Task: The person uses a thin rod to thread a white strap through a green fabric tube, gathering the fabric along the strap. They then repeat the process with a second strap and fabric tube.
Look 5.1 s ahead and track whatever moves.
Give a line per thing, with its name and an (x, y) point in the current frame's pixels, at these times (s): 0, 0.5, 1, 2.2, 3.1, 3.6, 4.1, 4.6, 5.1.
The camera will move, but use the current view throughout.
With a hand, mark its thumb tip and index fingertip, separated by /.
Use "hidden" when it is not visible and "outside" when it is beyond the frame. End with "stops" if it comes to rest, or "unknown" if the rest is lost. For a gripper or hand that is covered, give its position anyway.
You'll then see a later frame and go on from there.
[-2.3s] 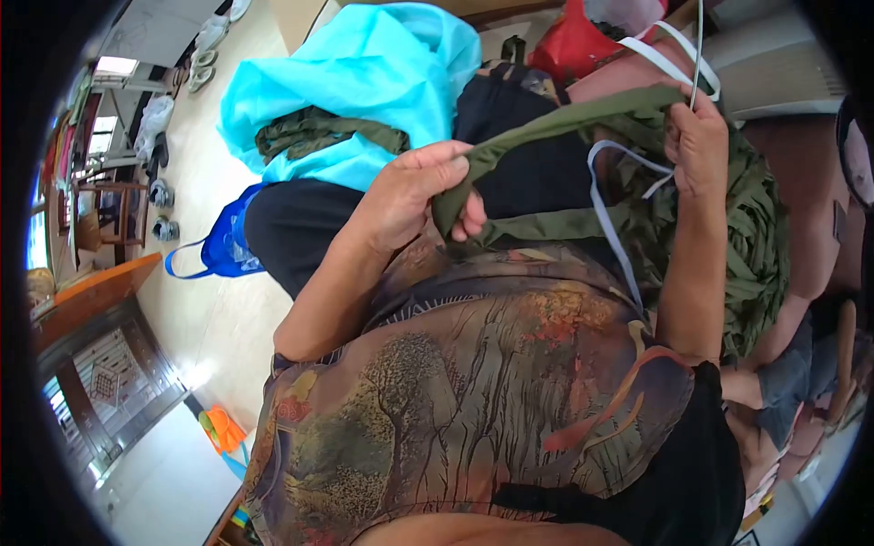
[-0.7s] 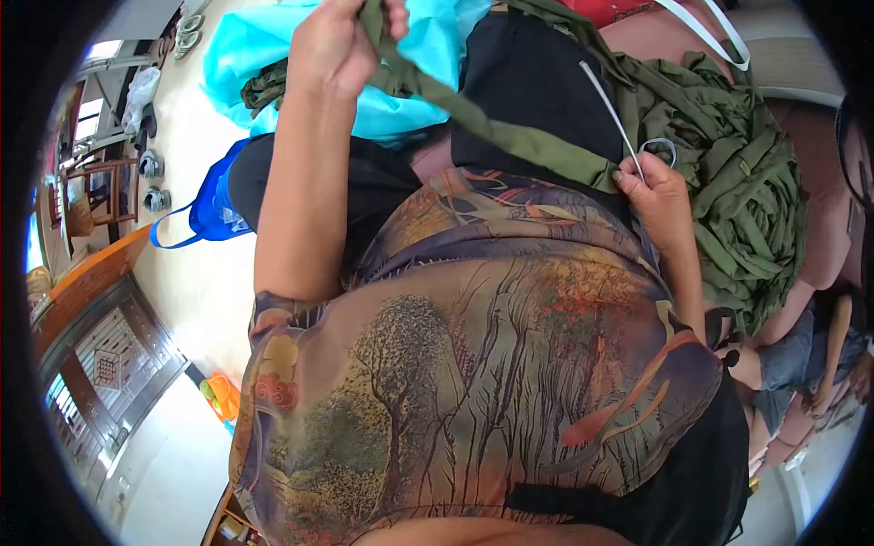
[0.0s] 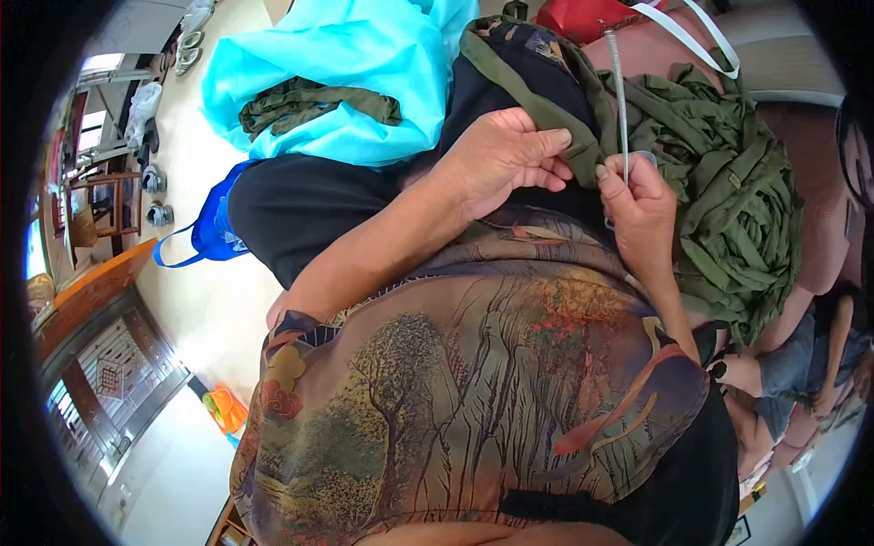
green fabric tube: (546, 112) (512, 97) (532, 91) (494, 65) (574, 99) (736, 62) (595, 63) (615, 134) (761, 162)
thin metal rod: (620, 102) (595, 100) (586, 59) (582, 136) (613, 194) (795, 107) (650, 148) hidden hidden
white strap: (646, 157) (652, 151) (606, 221) (616, 194) (622, 174) (660, 203) (653, 267) (641, 279) (657, 239)
left hand: (563, 133)/(571, 140) (488, 89)/(509, 74) (489, 81)/(509, 75) (467, 57)/(490, 43) (598, 150)/(599, 148) unknown
right hand: (601, 168)/(602, 175) (597, 173)/(601, 154) (569, 130)/(567, 142) (632, 205)/(625, 178) (618, 210)/(619, 171) (765, 191)/(761, 121) (674, 217)/(674, 169) (652, 205)/(652, 158) (767, 194)/(789, 139)

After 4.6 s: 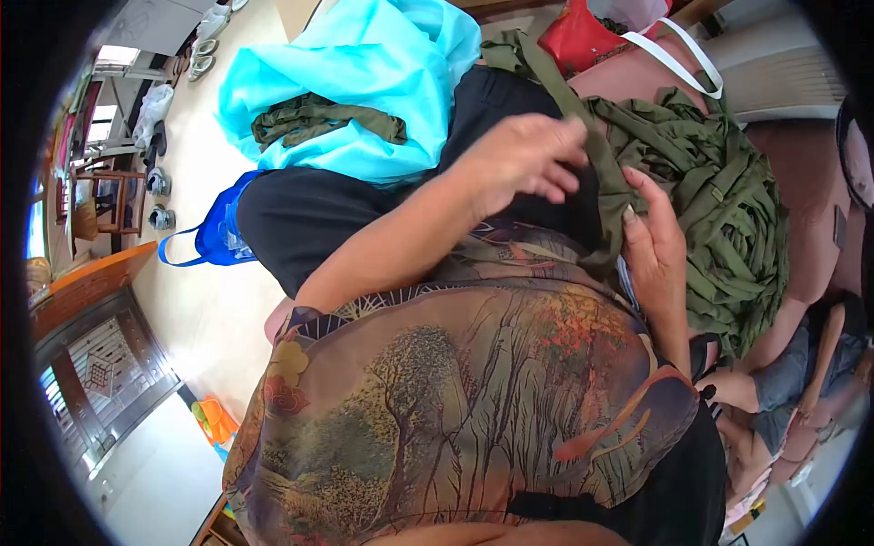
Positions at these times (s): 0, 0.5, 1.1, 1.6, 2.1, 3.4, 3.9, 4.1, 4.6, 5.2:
green fabric tube: (598, 150) (723, 158) (569, 136) (580, 139) (580, 132) (577, 135) (564, 135) (575, 155) (589, 163) (602, 165)
white strap: (625, 280) (634, 235) hidden hidden hidden (582, 221) (619, 239) (625, 230) hidden hidden
left hand: (578, 127)/(580, 148) (747, 122)/(723, 108) (547, 112)/(553, 137) (595, 166)/(584, 184) (593, 150)/(579, 169) (582, 111)/(565, 125) (527, 54)/(517, 69) (557, 86)/(549, 102) (576, 125)/(569, 155) (617, 192)/(599, 208)
right hand: (633, 212)/(632, 170) (731, 184)/(750, 135) (612, 226)/(609, 211) (611, 206)/(612, 172) (609, 211)/(611, 181) (607, 179)/(607, 170) (618, 255)/(620, 250) (637, 233)/(640, 216) (618, 231)/(618, 215) (620, 227)/(623, 193)

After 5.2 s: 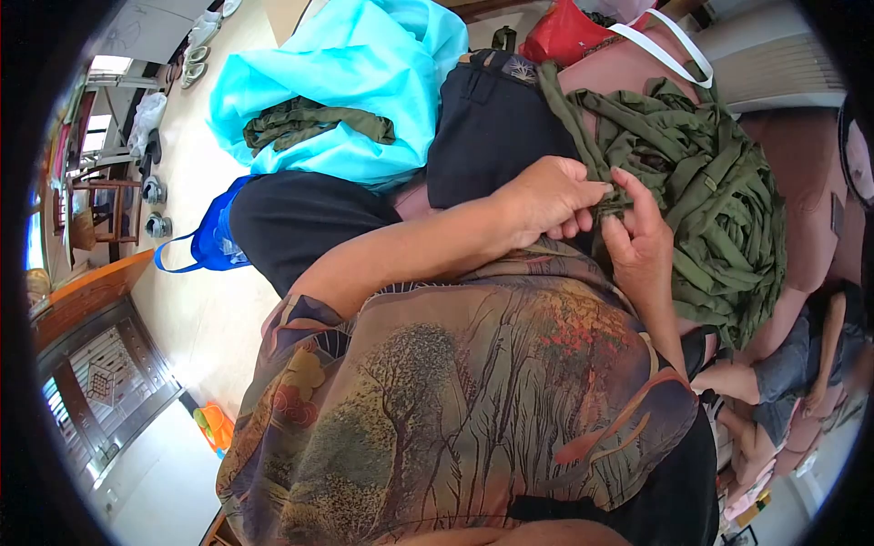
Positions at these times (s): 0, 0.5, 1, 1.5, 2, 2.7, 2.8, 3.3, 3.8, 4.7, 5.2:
green fabric tube: (590, 157) (599, 164) (606, 157) (605, 138) (584, 149) (655, 125) (673, 121) (696, 92) (545, 111) (576, 140) (594, 167)
white strap: hidden hidden (623, 272) hidden hidden (611, 221) (610, 212) (604, 165) (589, 149) (599, 145) (601, 148)
left hand: (606, 184)/(589, 201) (584, 119)/(577, 140) (609, 152)/(594, 166) (594, 104)/(581, 117) (530, 50)/(522, 64) (599, 123)/(584, 127) (613, 151)/(591, 146) (567, 21)/(562, 30) (459, 21)/(460, 27) (556, 132)/(548, 155) (591, 173)/(577, 191)
right hand: (610, 219)/(612, 185) (620, 241)/(623, 207) (618, 210)/(627, 178) (617, 187)/(627, 187) (637, 245)/(644, 252) (661, 158)/(661, 127) (674, 157)/(674, 126) (681, 218)/(689, 177) (591, 207)/(590, 184) (595, 209)/(592, 172) (599, 211)/(602, 169)

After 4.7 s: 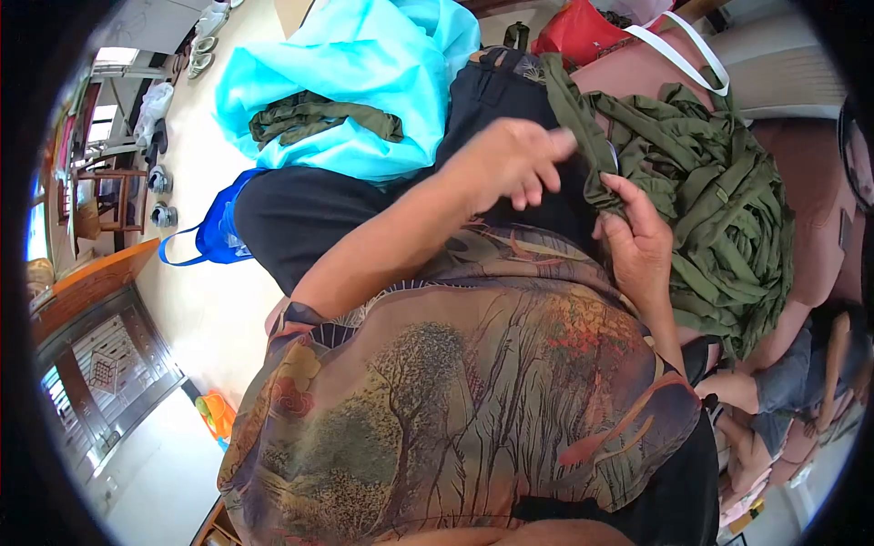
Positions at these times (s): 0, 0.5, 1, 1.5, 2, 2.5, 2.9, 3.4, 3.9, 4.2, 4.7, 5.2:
green fabric tube: (590, 147) (607, 176) (608, 160) (637, 127) (606, 113) (609, 114) (591, 107) (617, 121) (685, 163) (703, 161) (622, 137) (625, 159)
white strap: (613, 154) (614, 157) (618, 175) (622, 196) (614, 187) (604, 174) (611, 184) (620, 180) (628, 177) (630, 198) (621, 199) (613, 200)
left hand: (570, 140)/(560, 162) (603, 182)/(588, 200) (607, 96)/(603, 116) outside/(594, 1) outside outside/(524, 1) outside/(540, 13) (598, 39)/(598, 64) (626, 161)/(605, 149) (642, 146)/(636, 139) (584, 70)/(588, 60) (615, 112)/(605, 121)
right hand: (606, 219)/(604, 181) (609, 221)/(614, 179) (609, 209)/(627, 165) (649, 203)/(656, 187) (650, 187)/(664, 181) (675, 195)/(687, 182) (624, 174)/(629, 146) (643, 170)/(655, 133) (690, 200)/(695, 171) (701, 220)/(708, 186) (634, 220)/(634, 197) (625, 214)/(628, 192)

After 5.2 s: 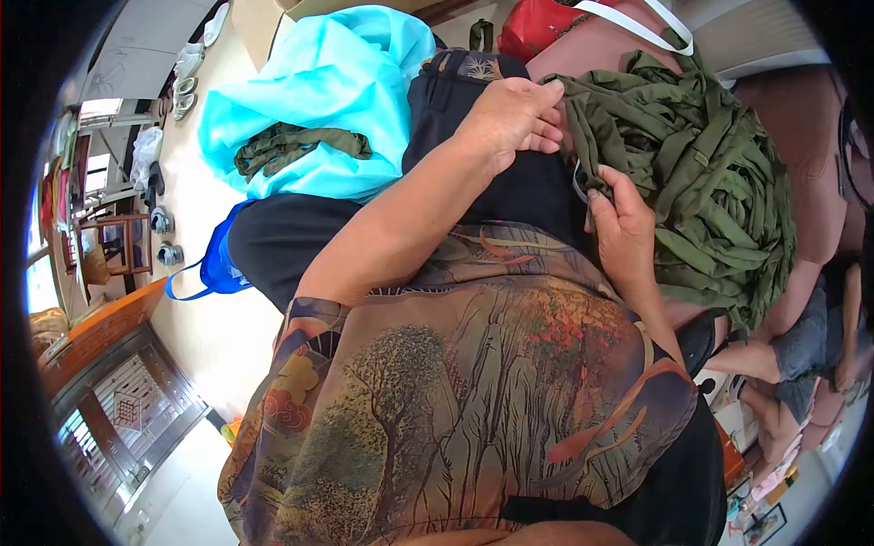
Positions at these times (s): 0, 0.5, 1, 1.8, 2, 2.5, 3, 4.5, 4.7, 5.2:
green fabric tube: (583, 136) (580, 146) (608, 151) (615, 165) (610, 150) (438, 173) (483, 174) (474, 137) (503, 130) (508, 152)
white strap: (578, 182) (578, 185) (588, 196) (587, 165) (586, 156) (584, 127) (574, 140) (574, 114) (568, 110) (592, 79)
left hand: (562, 90)/(556, 102) (564, 94)/(559, 113) (593, 125)/(589, 142) (605, 136)/(595, 149) (593, 59)/(598, 70) outside/(495, 24) (448, 88)/(444, 100) outside/(475, 10) outside (497, 46)/(513, 54)
right hand: (593, 194)/(593, 170) (593, 198)/(596, 171) (601, 186)/(612, 152) (608, 175)/(622, 152) (646, 142)/(627, 117) (519, 263)/(504, 223) (602, 220)/(603, 187) (481, 180)/(485, 177) (561, 202)/(580, 196) (518, 146)/(539, 129)

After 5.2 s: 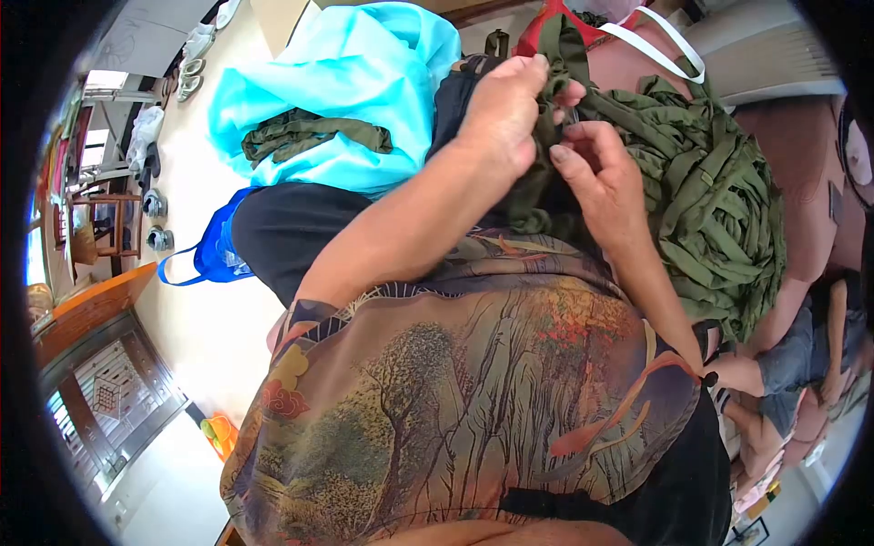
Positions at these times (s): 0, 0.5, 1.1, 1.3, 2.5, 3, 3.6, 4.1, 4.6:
green fabric tube: (544, 157) (669, 121) (554, 154) (551, 154) (570, 167) (566, 161) (561, 152) (551, 138) (546, 136)
white strap: (631, 99) (676, 63) (481, 54) (478, 57) (495, 76) (488, 70) (484, 67) (475, 63) (473, 58)
left hand: (542, 57)/(554, 66) (679, 0)/(688, 19) (533, 136)/(529, 151) (535, 134)/(531, 150) (556, 142)/(545, 161) (545, 133)/(532, 155) (542, 133)/(529, 159) (523, 126)/(510, 141) (503, 91)/(491, 87)
right hand: (556, 152)/(573, 138) (688, 110)/(677, 93) (593, 233)/(587, 206) (589, 233)/(583, 206) (592, 217)/(585, 182) (603, 210)/(591, 172) (607, 201)/(593, 167) (594, 185)/(580, 153) (588, 187)/(575, 157)

